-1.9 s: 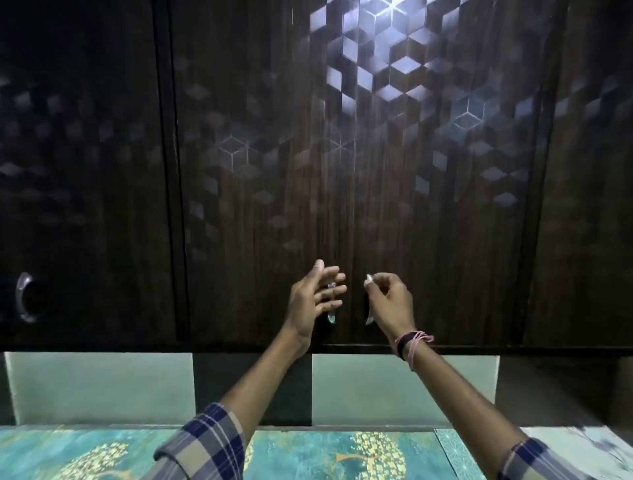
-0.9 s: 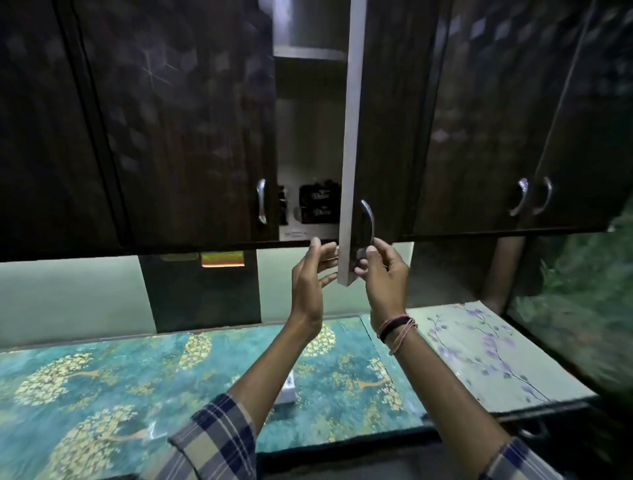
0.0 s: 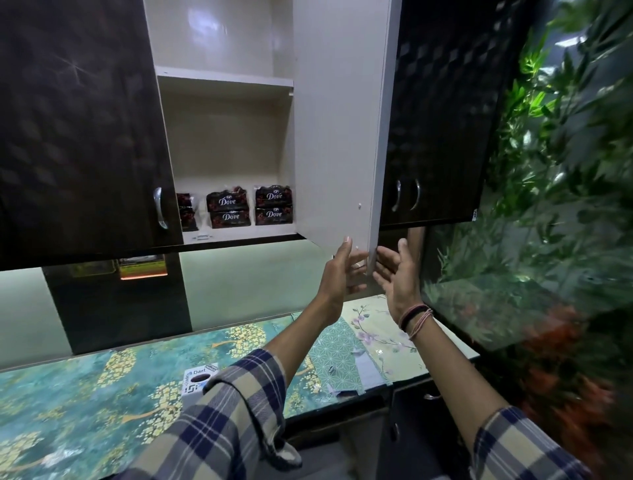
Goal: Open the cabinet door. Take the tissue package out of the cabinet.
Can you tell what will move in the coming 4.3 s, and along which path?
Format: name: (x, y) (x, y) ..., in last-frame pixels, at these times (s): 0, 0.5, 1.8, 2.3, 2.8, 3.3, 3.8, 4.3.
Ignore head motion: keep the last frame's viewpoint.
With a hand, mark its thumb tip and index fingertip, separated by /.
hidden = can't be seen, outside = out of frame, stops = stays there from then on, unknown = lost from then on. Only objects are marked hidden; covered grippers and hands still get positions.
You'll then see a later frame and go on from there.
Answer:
dark wooden cabinet door: (341, 124) (293, 181) stops
dark wooden cabinet door: (81, 124) (81, 124) (76, 149) (23, 171) outside outside outside outside
left hand: (349, 239)/(373, 254) (277, 244)/(302, 257) (134, 214)/(156, 221) (25, 270)/(61, 259) outside outside (47, 266)/(85, 263) (96, 178)/(126, 182)
right hand: (400, 242)/(374, 250) (325, 296)/(316, 297) (179, 229)/(172, 226) (105, 262)/(98, 265) outside outside (132, 238)/(117, 256) (178, 166)/(177, 183)

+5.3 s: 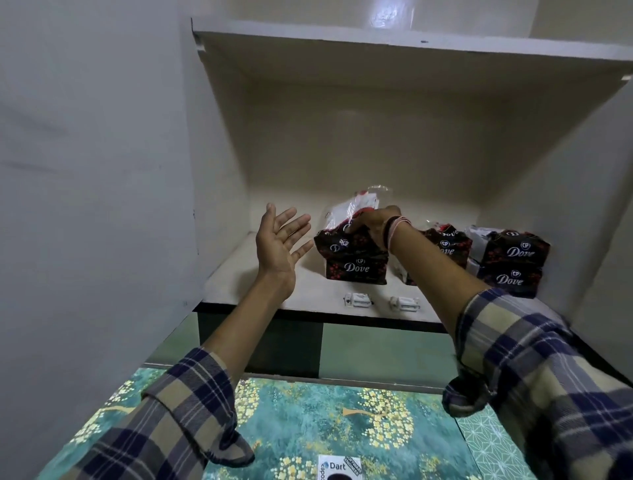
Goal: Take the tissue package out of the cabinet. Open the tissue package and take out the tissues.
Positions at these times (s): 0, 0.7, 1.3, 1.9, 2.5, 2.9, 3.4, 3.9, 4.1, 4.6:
black and clear Dove tissue package: (348, 228) (400, 387) (324, 457) (303, 454) (268, 464) (244, 468) (257, 456) stops
stack of white tissues: hidden hidden hidden (313, 453) (318, 428) (273, 463) (277, 468) stops
white Dart tissue box: (339, 469) (339, 469) (339, 469) (339, 469) (339, 469) (339, 469) (339, 469) (339, 478) (338, 466) (347, 458)
left hand: (275, 208)/(297, 214) (329, 401)/(342, 399) (308, 454)/(308, 451) (292, 455)/(293, 457) (253, 469)/(250, 474) (242, 469)/(244, 478) outside (289, 473)/(290, 479) (312, 450)/(312, 452) (318, 441)/(324, 455)
right hand: (342, 232)/(361, 220) (386, 409)/(388, 390) (380, 442)/(376, 431) (316, 462)/(314, 461) (332, 435)/(331, 436) (282, 472)/(282, 471) (291, 474)/(298, 479) outside/(357, 457) (334, 459)/(348, 457) (356, 453)/(343, 462)

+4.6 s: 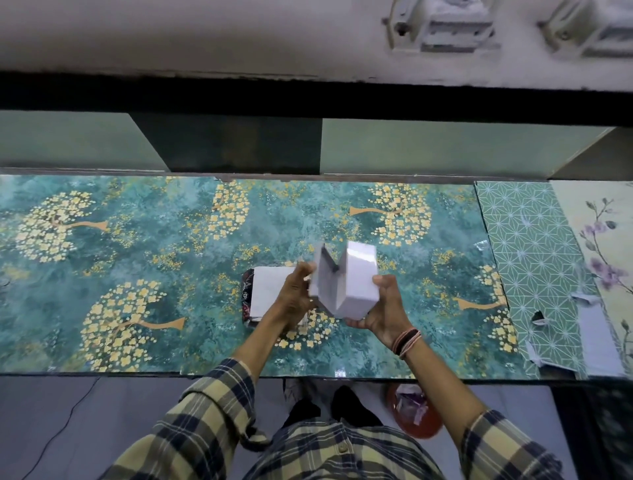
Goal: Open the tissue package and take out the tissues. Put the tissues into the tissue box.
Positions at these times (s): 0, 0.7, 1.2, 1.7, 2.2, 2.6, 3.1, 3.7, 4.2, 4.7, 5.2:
stack of white tissues: (274, 292) (274, 292) (274, 292) (274, 292) (274, 292) (274, 292) (279, 292) (279, 292) (277, 290) (277, 271) (274, 285)
white Dart tissue box: (357, 280) (346, 300) (344, 303) (344, 303) (347, 296) (347, 293) (345, 299) stops
square gray tissue box lid: (325, 278) (313, 284) (323, 263) (344, 249) stops
left hand: (321, 267)/(328, 271) (308, 270)/(315, 276) (298, 252)/(321, 257) (316, 289)/(312, 303) (318, 300)/(313, 307) (321, 294)/(314, 313) (262, 296)/(264, 300) (278, 297)/(265, 299) (286, 295)/(280, 288) (283, 274)/(284, 269) (271, 307)/(262, 280)
right hand: (369, 279)/(351, 278) (368, 316)/(362, 316) (339, 271)/(341, 285) (359, 252)/(369, 258) (363, 289)/(370, 290) (370, 282)/(371, 283) (302, 293)/(301, 294) (296, 306)/(303, 300) (296, 305)/(297, 300) (297, 242)/(286, 255) (295, 302)/(294, 269)

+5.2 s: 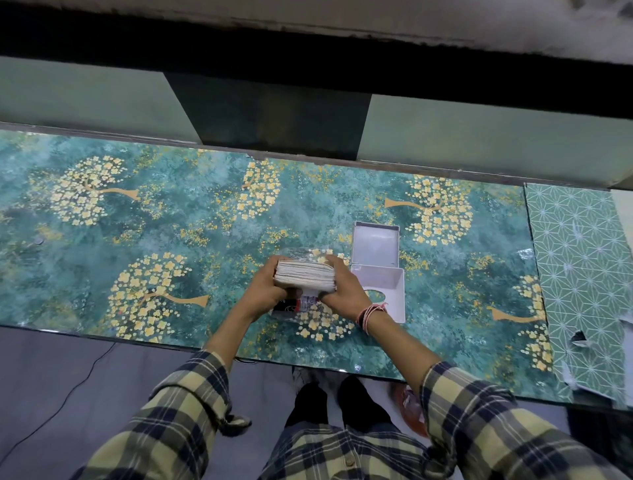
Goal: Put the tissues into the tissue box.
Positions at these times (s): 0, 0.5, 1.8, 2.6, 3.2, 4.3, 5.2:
stack of white tissues: (306, 275) (308, 270) (359, 277) (383, 290) (383, 292) (377, 294) (379, 298)
left hand: (298, 296)/(290, 267) (295, 294)/(287, 255) (352, 264)/(344, 263) (369, 285)/(360, 282) (367, 284)/(349, 275) (364, 309)/(362, 282) (358, 300)/(356, 289)
right hand: (322, 294)/(324, 259) (309, 292)/(338, 242) (367, 261)/(363, 260) (388, 282)/(396, 279) (399, 287)/(416, 277) (391, 305)/(390, 272) (400, 257)/(406, 264)

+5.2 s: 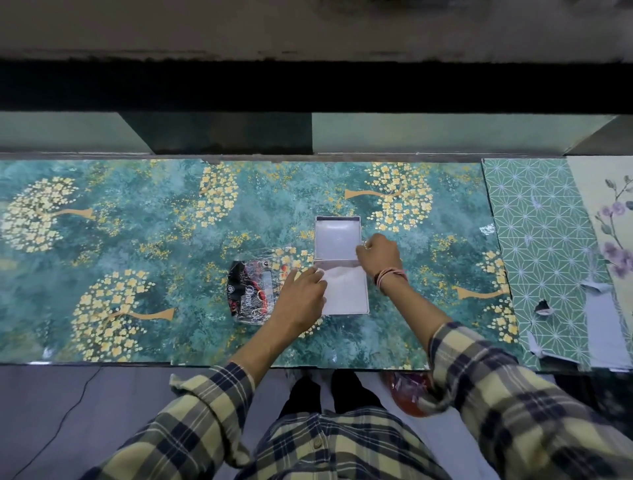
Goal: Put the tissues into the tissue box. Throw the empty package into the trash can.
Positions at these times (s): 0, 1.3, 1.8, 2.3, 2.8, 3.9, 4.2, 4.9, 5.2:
white Dart tissue box: (341, 289) (341, 289) (341, 289) (341, 289) (339, 301) (344, 268) (335, 272) (336, 278) (336, 278)
square gray tissue box lid: (338, 239) (342, 280) (340, 290) (340, 288) (340, 287) hidden hidden hidden hidden
left hand: (321, 296)/(320, 284) (322, 272)/(324, 285) (320, 281)/(317, 295) (319, 281)/(316, 291) (315, 287)/(315, 272) (320, 269)/(321, 278) (321, 281)/(323, 292) (323, 286)/(313, 304) (320, 284)/(320, 304)
right hand: (360, 248)/(367, 255) (366, 278)/(366, 284) (362, 290)/(369, 298) (363, 288)/(371, 294) (363, 287)/(364, 273) (372, 254)/(366, 255) (360, 277)/(357, 271) (359, 286)/(351, 277) (361, 287)/(351, 282)

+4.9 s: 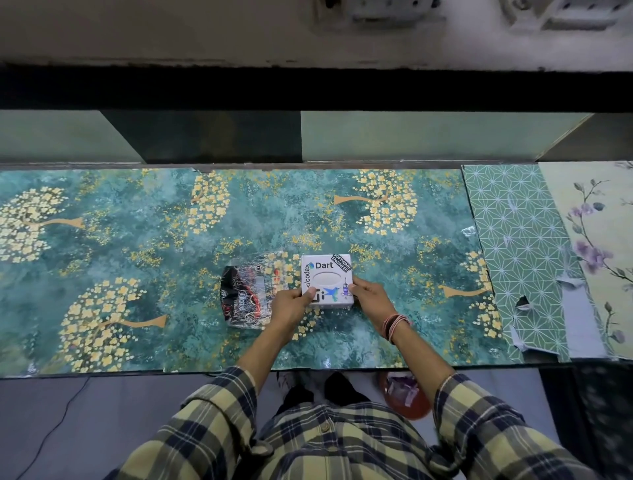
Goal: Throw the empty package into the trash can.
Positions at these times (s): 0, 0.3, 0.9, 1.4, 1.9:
black and clear Dove tissue package: (250, 293) (250, 293) (249, 297) (299, 321) (375, 442)
left hand: (315, 288)/(306, 305) (312, 286)/(312, 306) (235, 311)/(221, 292) (265, 337)/(287, 332) (345, 390)/(357, 393)
right hand: (350, 287)/(342, 279) (352, 288)/(342, 284) (317, 290)/(311, 293) (304, 308)/(312, 286) (377, 415)/(368, 399)

